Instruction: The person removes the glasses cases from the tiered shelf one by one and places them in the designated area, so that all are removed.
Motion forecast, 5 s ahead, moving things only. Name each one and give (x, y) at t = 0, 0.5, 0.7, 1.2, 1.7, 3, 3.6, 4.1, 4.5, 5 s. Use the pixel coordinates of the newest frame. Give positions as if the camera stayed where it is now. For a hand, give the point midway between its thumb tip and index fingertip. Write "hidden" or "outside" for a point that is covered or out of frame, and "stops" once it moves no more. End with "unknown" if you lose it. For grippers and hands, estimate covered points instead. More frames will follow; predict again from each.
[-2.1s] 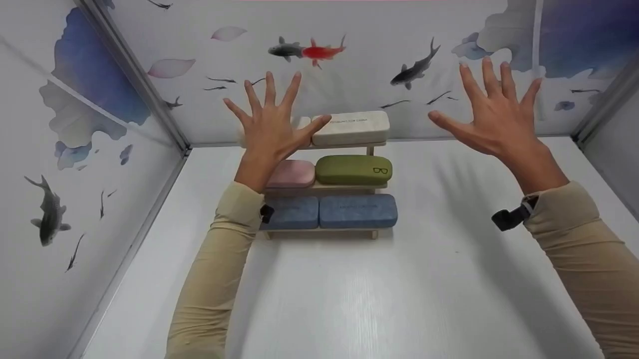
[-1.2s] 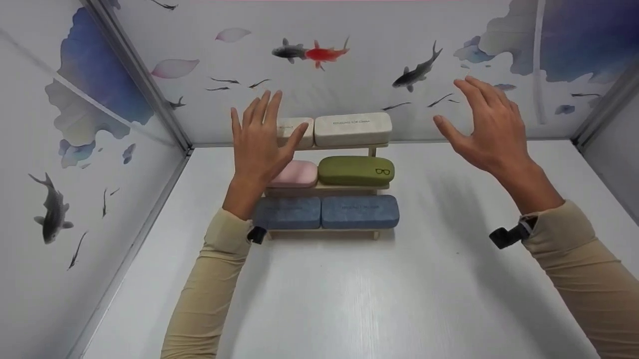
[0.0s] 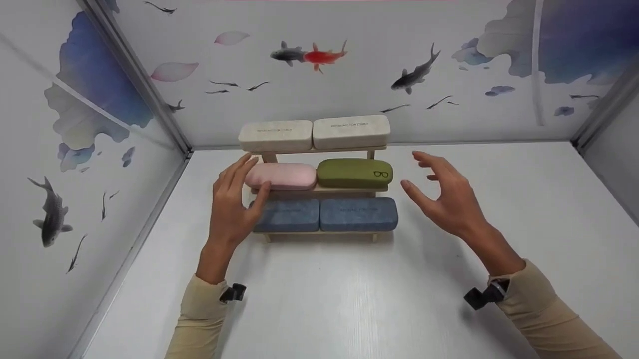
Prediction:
blue glasses case: (358, 213) (358, 213) (358, 213) (358, 213) (358, 213) (366, 213) (387, 211) (404, 208) (423, 203) (424, 194)
left hand: (269, 172) (251, 183) (251, 186) (262, 204) (270, 223) stops
right hand: (413, 170) (404, 186) (401, 194) (390, 207) (384, 217) (394, 215) (416, 212) (433, 207) (451, 202) (450, 196)

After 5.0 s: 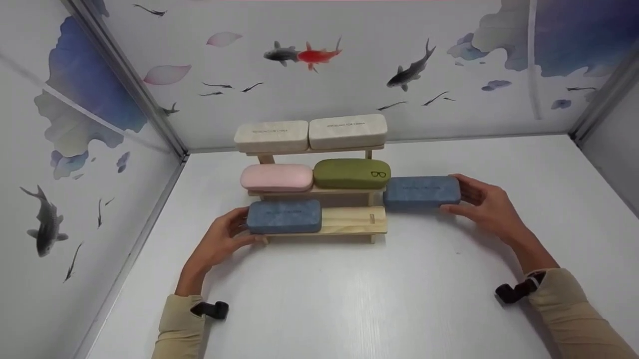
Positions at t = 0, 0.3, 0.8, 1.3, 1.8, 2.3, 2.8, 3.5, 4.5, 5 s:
blue glasses case: (422, 192) (419, 187) (413, 180) (412, 175) stops
right hand: (449, 193) (445, 189) (437, 181) (437, 174) (439, 171) (436, 173) (417, 188) (386, 212) (346, 218) (329, 217)

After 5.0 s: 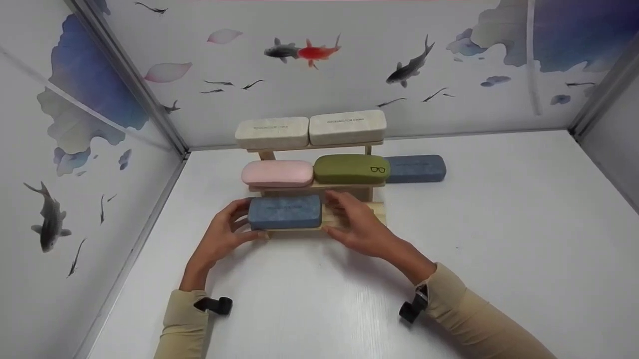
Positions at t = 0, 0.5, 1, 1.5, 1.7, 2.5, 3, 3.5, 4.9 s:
blue glasses case: (286, 211) (285, 212) (285, 212) (290, 211) (295, 211) (332, 211) (358, 212) (387, 207) (439, 184)
right hand: (329, 212) (319, 209) (312, 208) (316, 209) (323, 209) (362, 210) (387, 211) (416, 205) (466, 185)

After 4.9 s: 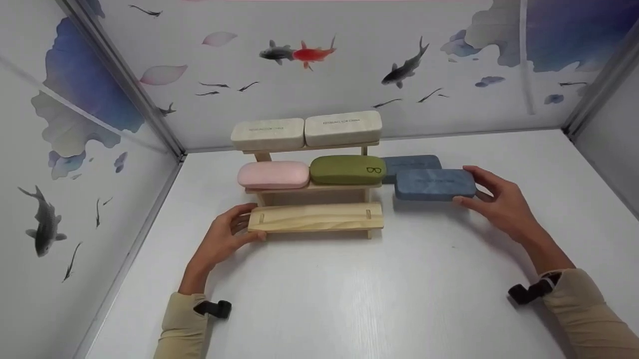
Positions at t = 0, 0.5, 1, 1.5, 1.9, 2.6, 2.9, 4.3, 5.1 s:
blue glasses case: (435, 184) (453, 175) (459, 169) (472, 166) (480, 164) (482, 170) (476, 167) stops
right hand: (462, 185) (479, 176) (485, 170) (499, 170) (507, 168) (506, 169) (505, 165) (484, 159) (446, 163)

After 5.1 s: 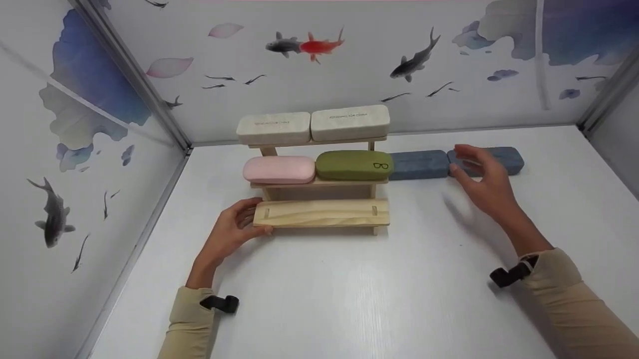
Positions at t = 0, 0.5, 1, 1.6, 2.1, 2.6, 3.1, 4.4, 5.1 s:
green glasses case: (354, 165) (354, 165) (354, 165) (354, 165) (354, 164) (354, 165) (357, 165) (373, 167) (382, 169)
right hand: (455, 159) (435, 160) (413, 163) (392, 168) (384, 166) (382, 166) (383, 167) (400, 171) (410, 173)

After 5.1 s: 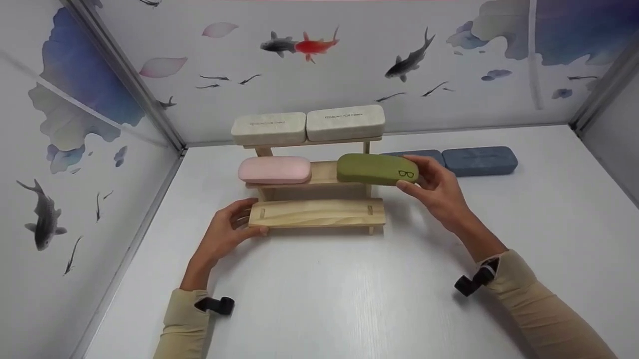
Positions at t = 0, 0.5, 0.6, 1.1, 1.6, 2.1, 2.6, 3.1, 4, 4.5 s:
green glasses case: (377, 169) (395, 169) (399, 169) (411, 165) (419, 163) (422, 165) (421, 174) (415, 186) stops
right hand: (405, 173) (423, 174) (426, 174) (441, 170) (448, 168) (450, 170) (446, 176) (438, 182) (439, 190) (441, 187)

